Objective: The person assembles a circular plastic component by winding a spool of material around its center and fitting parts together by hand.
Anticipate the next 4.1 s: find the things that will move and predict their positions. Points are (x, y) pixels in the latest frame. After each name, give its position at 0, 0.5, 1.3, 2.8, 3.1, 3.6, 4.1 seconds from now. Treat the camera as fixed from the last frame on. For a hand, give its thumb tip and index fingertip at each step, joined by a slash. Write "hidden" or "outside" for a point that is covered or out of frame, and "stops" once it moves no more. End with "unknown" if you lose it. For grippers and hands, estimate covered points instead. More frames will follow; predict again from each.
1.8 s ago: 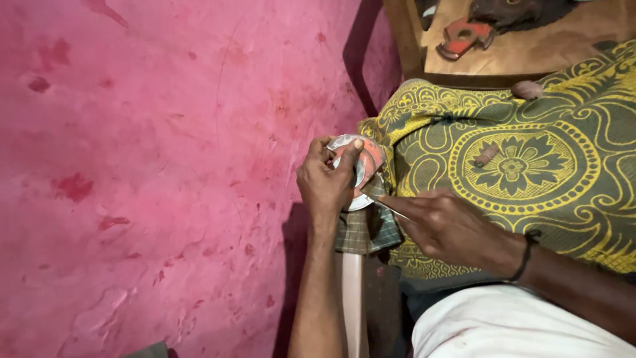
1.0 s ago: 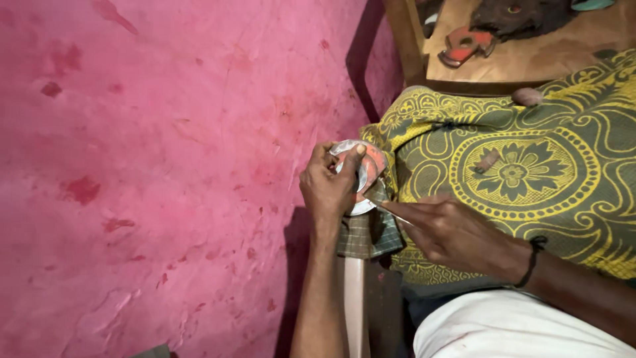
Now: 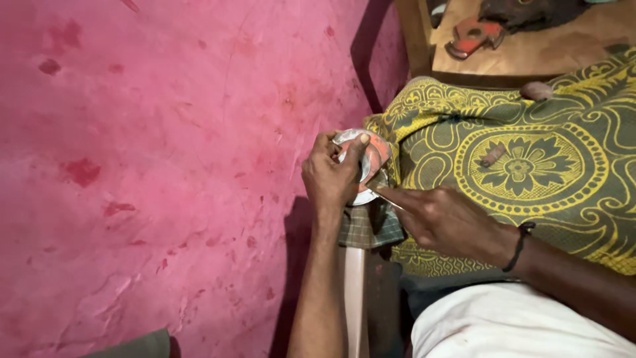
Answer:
white and gray abrasive flap disc: (386, 200) (394, 206) (396, 207) (399, 204) (398, 204) (399, 207) (392, 199)
right hand: (408, 222)/(383, 192) (408, 221)/(382, 191) (406, 218)/(381, 184) (398, 213)/(382, 189) stops

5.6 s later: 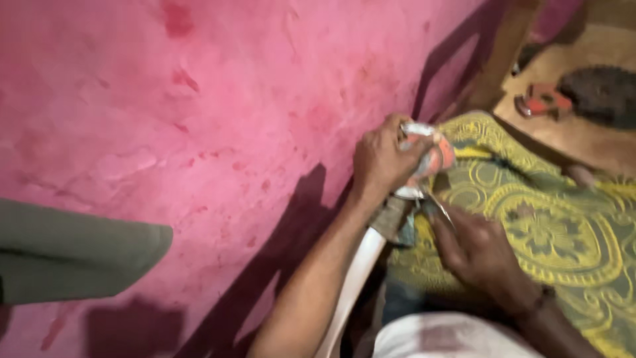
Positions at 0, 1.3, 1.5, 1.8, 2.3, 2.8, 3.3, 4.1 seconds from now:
red and silver metal plate with center hole: (423, 159) (391, 171) (414, 182) (428, 176) (413, 194) (405, 186) (412, 176) (422, 176)
white and gray abrasive flap disc: (439, 212) (469, 224) (477, 226) (477, 226) (477, 226) (477, 226) (477, 226) (470, 231)
left hand: (434, 137)/(409, 122) (365, 120)/(382, 140) (413, 124)/(414, 139) (423, 101)/(415, 119) (424, 131)/(414, 156) (412, 128)/(399, 134) (420, 134)/(401, 130) (445, 155)/(431, 134)
right hand: (434, 226)/(430, 197) (473, 217)/(489, 203) (465, 194)/(451, 184) (436, 178)/(424, 176) (448, 194)/(432, 207) (418, 207)/(409, 203) (416, 201)/(398, 202) (456, 236)/(483, 202)

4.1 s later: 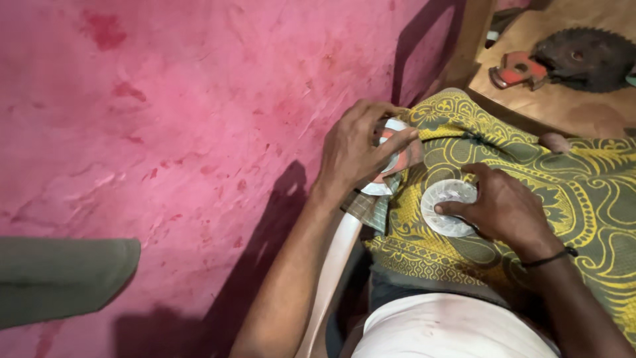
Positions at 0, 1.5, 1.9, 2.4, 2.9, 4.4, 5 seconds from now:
red and silver metal plate with center hole: (394, 157) (384, 140) (377, 142) (378, 138) (377, 133) (378, 137) (381, 138)
white and gray abrasive flap disc: (450, 207) (424, 187) (393, 199) (376, 196) (372, 193) (380, 202) (383, 205)
left hand: (413, 134)/(399, 113) (412, 138)/(376, 106) (402, 139)/(368, 111) (401, 136)/(368, 113) (400, 136)/(368, 112) (395, 126)/(365, 104) (397, 129)/(366, 105)
right hand: (439, 213)/(465, 175) (420, 189)/(413, 179) (399, 204)/(392, 181) (387, 202)/(382, 180) (387, 200)/(381, 181) (388, 198)/(382, 178) (388, 197)/(382, 176)

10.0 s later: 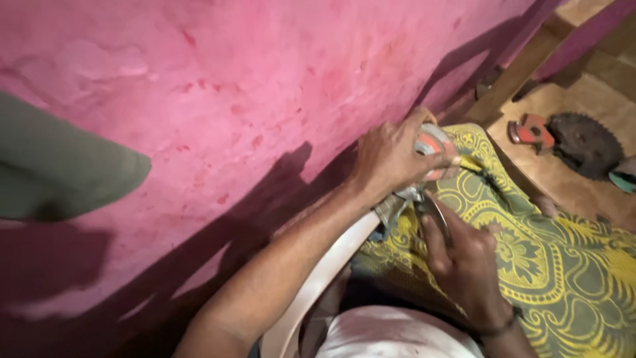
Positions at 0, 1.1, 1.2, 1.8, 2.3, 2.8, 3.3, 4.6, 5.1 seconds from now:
red and silver metal plate with center hole: (431, 155) (449, 153) (450, 157) (445, 156) (448, 151) (445, 156) (443, 151) (443, 155) (437, 156)
white and gray abrasive flap disc: (435, 219) (435, 205) (431, 204) (427, 205) (441, 210) (443, 217) (439, 209) (446, 224) (439, 219)
left hand: (453, 156)/(432, 121) (480, 156)/(451, 123) (489, 155)/(459, 122) (483, 157)/(455, 126) (479, 156)/(449, 123) (481, 151)/(453, 118) (471, 156)/(445, 119) (468, 153)/(445, 116) (464, 160)/(439, 124)
right hand: (427, 218)/(427, 191) (442, 227)/(449, 190) (444, 224)/(449, 186) (438, 222)/(442, 183) (442, 222)/(445, 194) (443, 219)/(447, 190) (442, 223)/(444, 193) (437, 215)/(441, 186) (437, 220)/(440, 191)

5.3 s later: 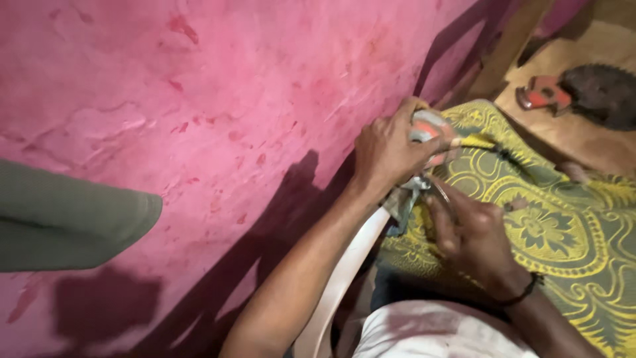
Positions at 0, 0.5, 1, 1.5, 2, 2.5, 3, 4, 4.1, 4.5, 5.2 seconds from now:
red and silver metal plate with center hole: (430, 143) (427, 148) (386, 149) (373, 152) (387, 145) (511, 159) (525, 168) (468, 167) stops
white and gray abrasive flap disc: (440, 200) (480, 223) (476, 217) (483, 217) (476, 223) stops
left hand: (453, 141)/(424, 111) (429, 112)/(425, 105) (358, 97)/(380, 114) (342, 95)/(370, 117) (333, 95)/(366, 109) (485, 97)/(505, 122) (524, 149)/(508, 142) (460, 120)/(454, 115) (465, 125)/(460, 117) (473, 123)/(463, 120) (461, 119)/(457, 122)
right hand: (432, 211)/(430, 184) (483, 218)/(493, 203) (478, 210)/(488, 194) (471, 210)/(479, 189) (452, 210)/(457, 173) (518, 201)/(527, 166) (540, 193)/(544, 167) (491, 206)/(472, 181) (494, 201)/(470, 188) (498, 198)/(473, 194) (506, 201)/(478, 189)

